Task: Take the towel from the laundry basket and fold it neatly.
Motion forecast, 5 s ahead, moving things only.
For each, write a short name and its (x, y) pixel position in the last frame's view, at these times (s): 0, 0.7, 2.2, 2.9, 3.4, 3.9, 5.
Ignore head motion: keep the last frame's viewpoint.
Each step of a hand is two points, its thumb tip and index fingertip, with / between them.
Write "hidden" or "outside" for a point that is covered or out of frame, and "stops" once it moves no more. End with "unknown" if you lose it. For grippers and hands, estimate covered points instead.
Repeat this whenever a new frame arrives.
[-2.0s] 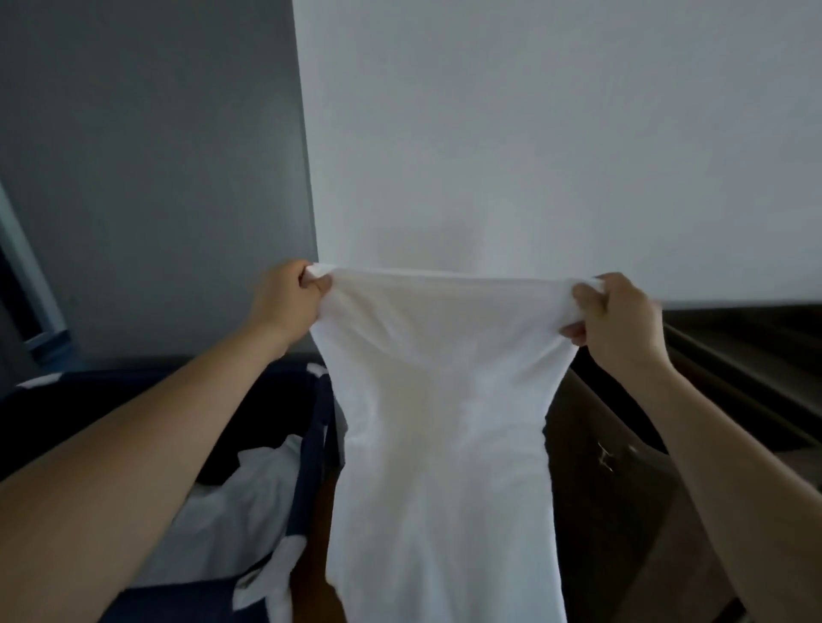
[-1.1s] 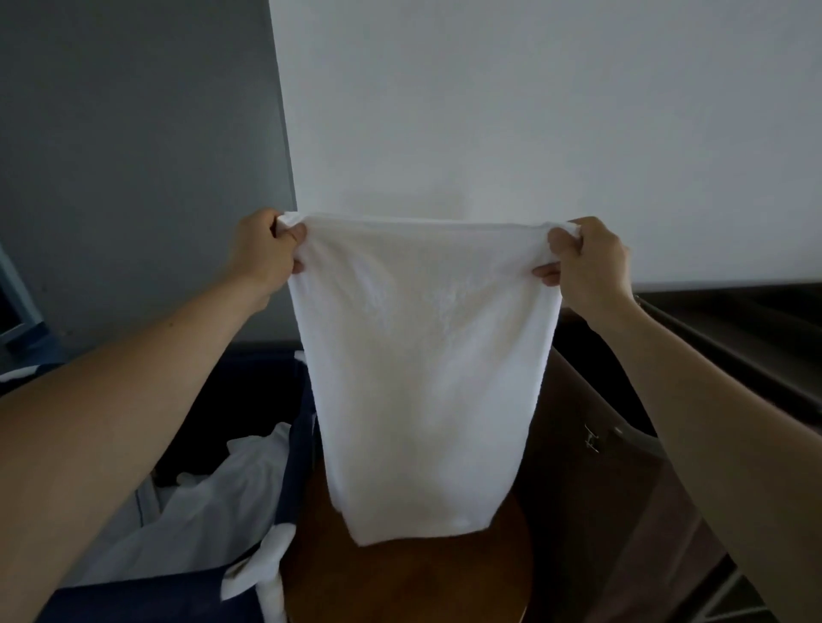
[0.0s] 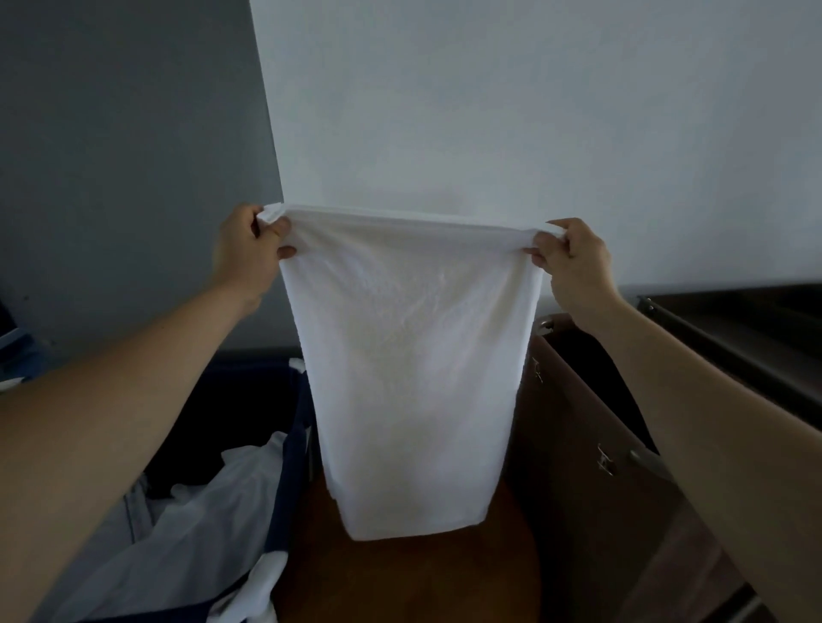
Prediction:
white towel: (414, 375) outside (421, 621) outside (422, 619) outside (423, 616)
left hand: (281, 220)/(280, 220) (278, 595)/(278, 596) (345, 548)/(338, 552) stops
right hand: (540, 236)/(537, 235) (557, 594)/(554, 597) (483, 550)/(479, 555) (482, 543)/(483, 538) (481, 534)/(472, 521) (490, 531)/(489, 535) (485, 509)/(479, 505)

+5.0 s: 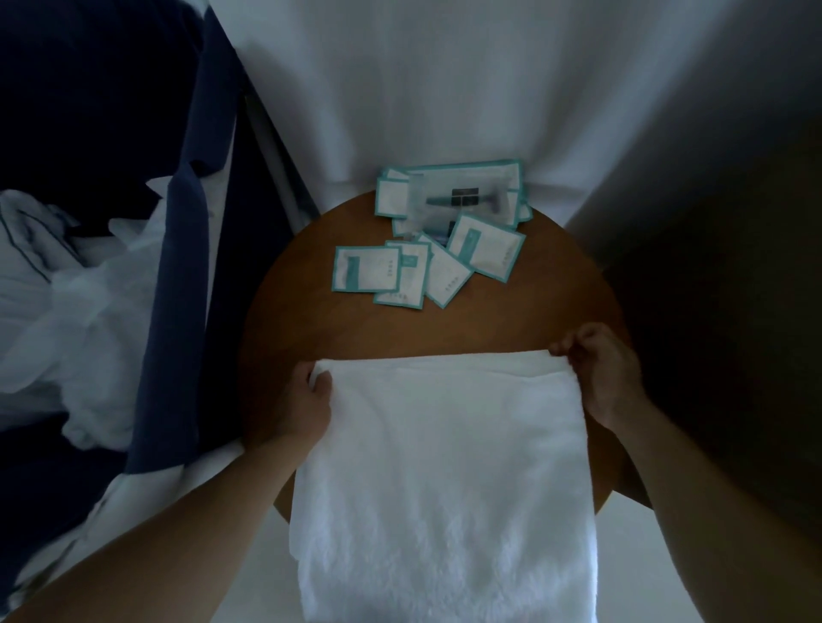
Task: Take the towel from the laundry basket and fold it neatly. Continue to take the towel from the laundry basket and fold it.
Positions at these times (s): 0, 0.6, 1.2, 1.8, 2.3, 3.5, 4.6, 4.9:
white towel: (446, 488) (441, 497) (437, 494) (424, 507) (433, 424) (428, 433) (407, 459) (407, 459)
left hand: (326, 368)/(320, 366) (323, 388)/(321, 392) (319, 380)/(306, 376) (335, 491)/(321, 474) (317, 364)/(314, 343) (312, 447)/(305, 448) (379, 434)/(368, 367) (208, 322)/(180, 249)
right hand: (574, 344)/(568, 341) (542, 383)/(551, 395) (526, 362)/(544, 352) (516, 503)/(548, 469) (553, 400)/(579, 372) (555, 462)/(565, 459) (438, 443)/(458, 386) (305, 321)/(332, 252)

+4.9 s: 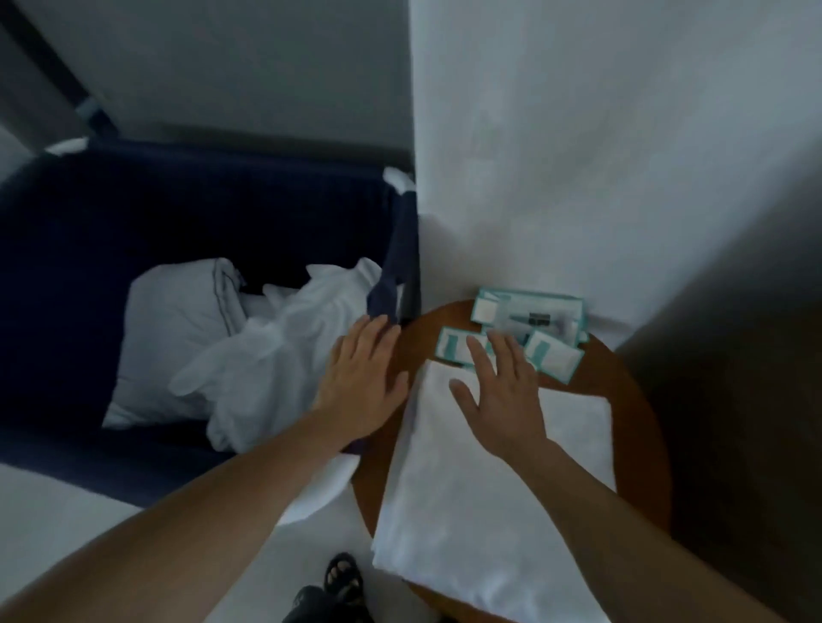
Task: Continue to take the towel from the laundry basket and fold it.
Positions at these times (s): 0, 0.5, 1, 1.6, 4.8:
white towel: (276, 360) (276, 360) (288, 319) (148, 269) outside
left hand: (402, 370)/(391, 327) (273, 346)/(246, 307) (279, 345)/(274, 338) (202, 166)/(223, 149) (590, 288)/(610, 313)
right hand: (454, 380)/(471, 343) (289, 340)/(303, 303) (289, 352)/(316, 317) (225, 230)/(250, 155) (754, 438)/(775, 381)

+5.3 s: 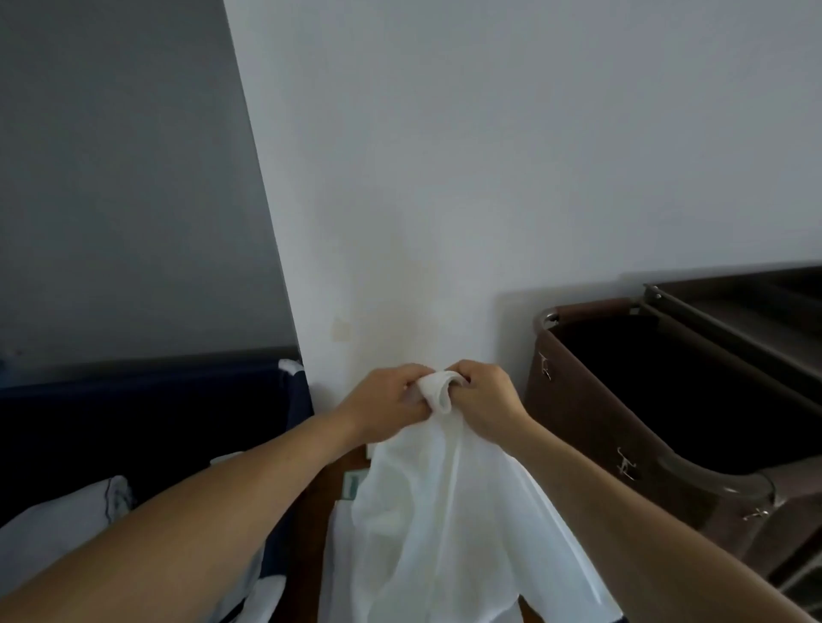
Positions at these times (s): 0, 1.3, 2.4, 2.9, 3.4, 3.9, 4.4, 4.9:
white towel: (450, 527) (419, 461) (433, 504) (428, 495) (410, 488) (427, 405) (462, 356) (455, 365)
left hand: (434, 408)/(440, 378) (378, 315)/(386, 319) (454, 374)/(454, 381) (432, 356)/(439, 369) (455, 337)/(432, 325) (416, 250)/(393, 210) (443, 221)/(440, 176) (449, 265)/(438, 245)
right hand: (445, 386)/(437, 386) (478, 421)/(476, 400) (462, 359)/(471, 354) (462, 349)/(481, 363) (438, 310)/(446, 287) (417, 178)/(427, 158) (464, 8)/outside (473, 7)/outside

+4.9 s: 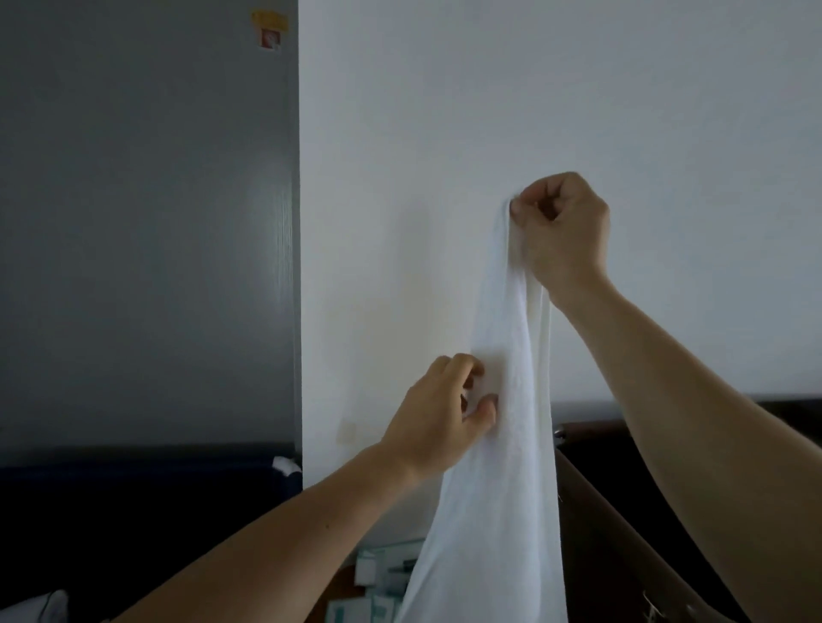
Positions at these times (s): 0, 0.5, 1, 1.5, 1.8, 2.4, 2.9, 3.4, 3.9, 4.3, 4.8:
white towel: (498, 495) (498, 509) (492, 514) (487, 517) (471, 545) (477, 569) (503, 532) (484, 583) (498, 583) (483, 572) (468, 597)
left hand: (490, 394)/(479, 374) (475, 449)/(472, 447) (417, 467)/(420, 476) (381, 448)/(384, 443) (386, 397)/(391, 413) (450, 443)/(450, 441) (394, 458)/(392, 476) (420, 425)/(402, 450) (442, 458)/(428, 463) (418, 416)/(424, 430) (466, 429)/(467, 466)
right hand: (519, 206)/(525, 200) (521, 225)/(523, 217) (559, 248)/(574, 238) (562, 274)/(571, 265) (541, 346)/(535, 312) (483, 394)/(472, 389) (557, 334)/(549, 328) (540, 431)/(531, 396) (496, 458)/(496, 453) (506, 439)/(507, 425) (483, 434)/(485, 430)

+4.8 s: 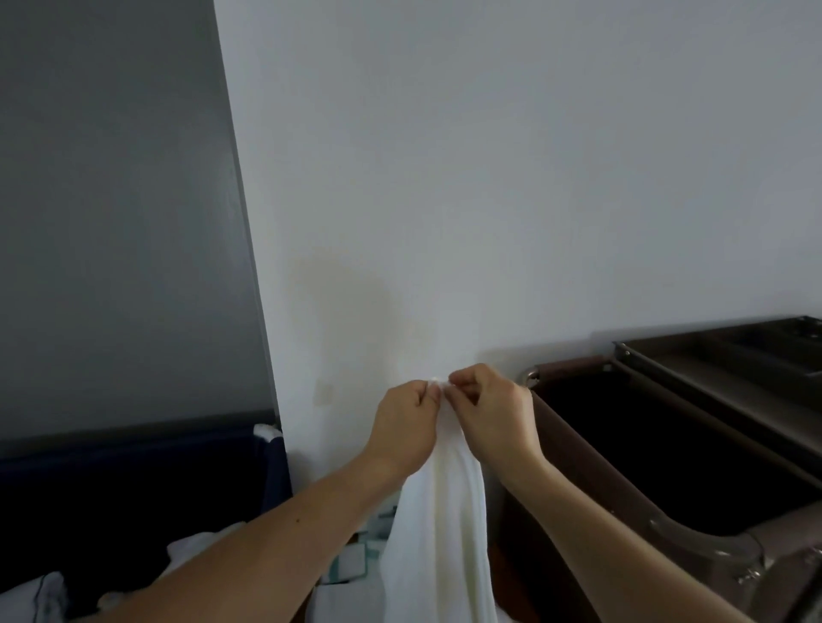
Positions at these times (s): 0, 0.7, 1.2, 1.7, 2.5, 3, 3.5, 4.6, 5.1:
white towel: (439, 540) (440, 547) (440, 477) (389, 466) (388, 465) (379, 469) (376, 468) (386, 505) (384, 503)
left hand: (431, 380)/(434, 416) (433, 407)/(431, 416) (394, 284)/(419, 271) (362, 243)/(360, 245) (330, 240)/(337, 241) (328, 246)/(336, 248) (299, 261)/(312, 252) (305, 304)/(317, 303) (286, 308)/(298, 306)
right hand: (449, 382)/(451, 379) (466, 394)/(446, 385) (444, 395)/(449, 373) (478, 441)/(482, 406) (487, 448)/(502, 435) (482, 473)/(466, 452) (499, 433)/(516, 444) (520, 469)/(524, 484) (532, 432)/(540, 440)

